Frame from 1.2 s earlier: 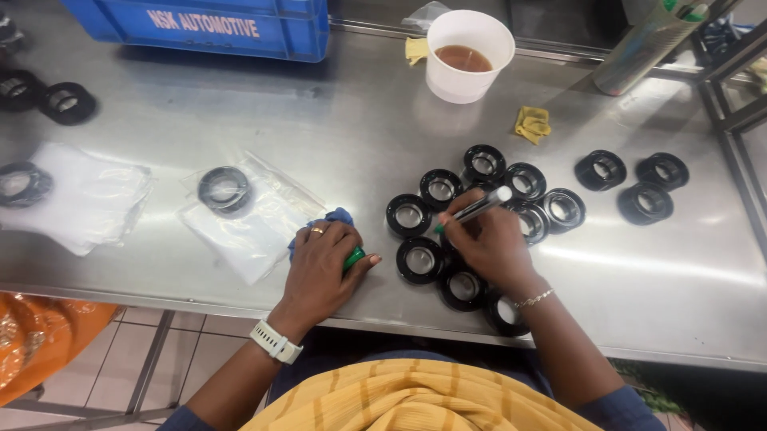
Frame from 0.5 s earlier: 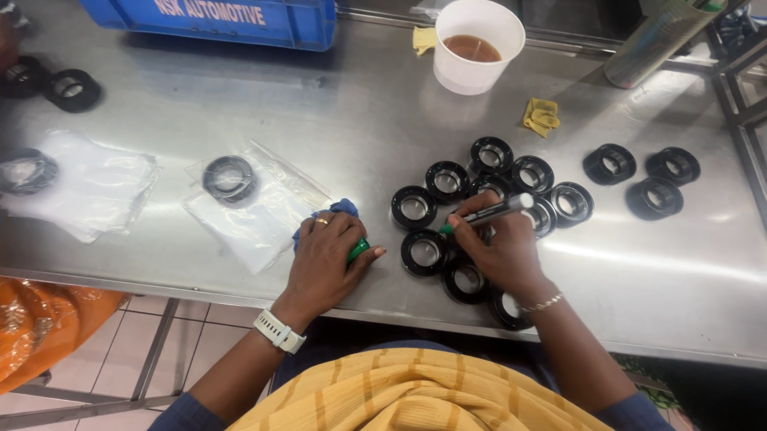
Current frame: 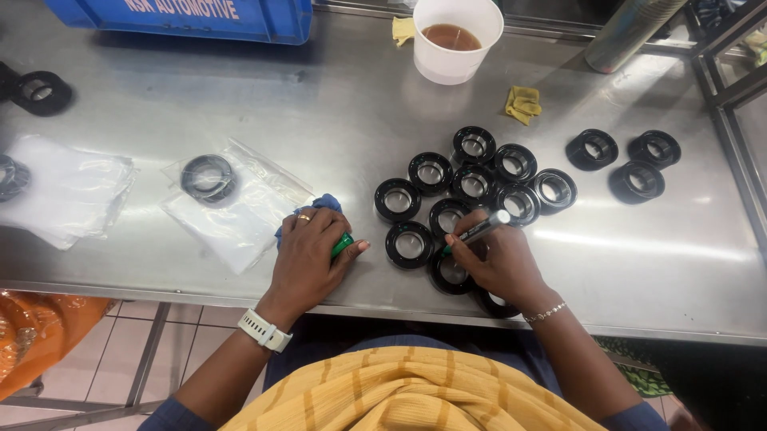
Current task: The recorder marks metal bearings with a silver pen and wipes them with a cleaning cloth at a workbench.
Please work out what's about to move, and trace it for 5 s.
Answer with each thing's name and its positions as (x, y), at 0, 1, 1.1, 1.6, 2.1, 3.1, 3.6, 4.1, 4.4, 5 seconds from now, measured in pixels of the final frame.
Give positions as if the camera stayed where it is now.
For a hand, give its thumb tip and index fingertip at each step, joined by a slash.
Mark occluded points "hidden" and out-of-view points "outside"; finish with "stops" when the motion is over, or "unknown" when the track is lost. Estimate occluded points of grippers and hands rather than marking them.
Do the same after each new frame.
silver marker pen with green tip: (477, 231) (577, 158) (583, 160) (603, 214) (522, 224) (559, 221) (518, 269) (666, 237) (682, 144) (615, 211)
green pen cap: (342, 245) (335, 247) (335, 248) (327, 242) (328, 241) (297, 189) (297, 213) (308, 222) (312, 231) (313, 229)
black metal bearing: (592, 150) (592, 150) (592, 150) (592, 150) (592, 150) (592, 150) (592, 150) (592, 150) (592, 150) (587, 222)
black metal bearing: (654, 150) (654, 150) (654, 150) (654, 150) (654, 150) (654, 150) (654, 150) (654, 150) (654, 150) (653, 207)
left hand: (368, 246)/(346, 238) (362, 248)/(342, 238) (360, 248)/(342, 238) (353, 239)/(343, 228) (352, 239)/(343, 229) (273, 158)/(309, 198) (279, 185)/(306, 219) (294, 193)/(316, 226) (303, 204)/(321, 235) (306, 203)/(321, 237)
right hand: (449, 243)/(460, 235) (549, 164)/(561, 165) (552, 163)/(563, 164) (572, 214)/(573, 215) (490, 226)/(501, 223) (520, 218)/(528, 219) (487, 272)/(495, 269) (607, 211)/(619, 200) (666, 136)/(686, 118) (583, 223)/(616, 188)

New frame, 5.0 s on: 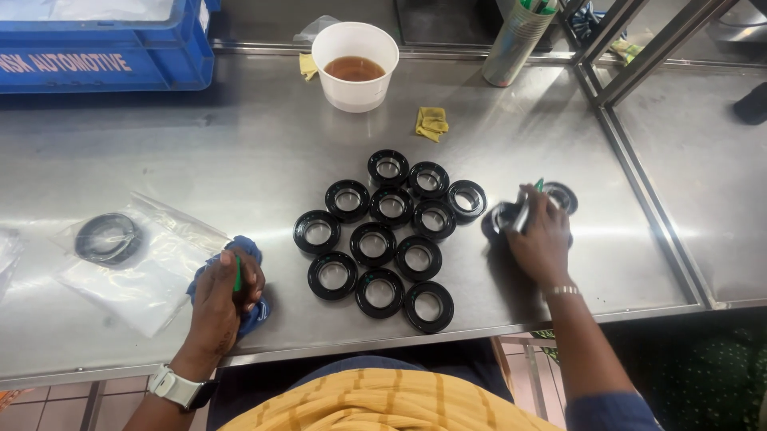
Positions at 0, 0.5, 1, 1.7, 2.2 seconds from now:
silver marker pen with green tip: (527, 207) (547, 220) (521, 202) (514, 218) (491, 238)
black metal bearing: (503, 221) (463, 271) stops
black metal bearing: (555, 200) (492, 230) stops
right hand: (504, 222)/(525, 187) (532, 213)/(530, 193) (504, 194)/(505, 199) (490, 213)/(488, 220) (469, 234)/(476, 236)

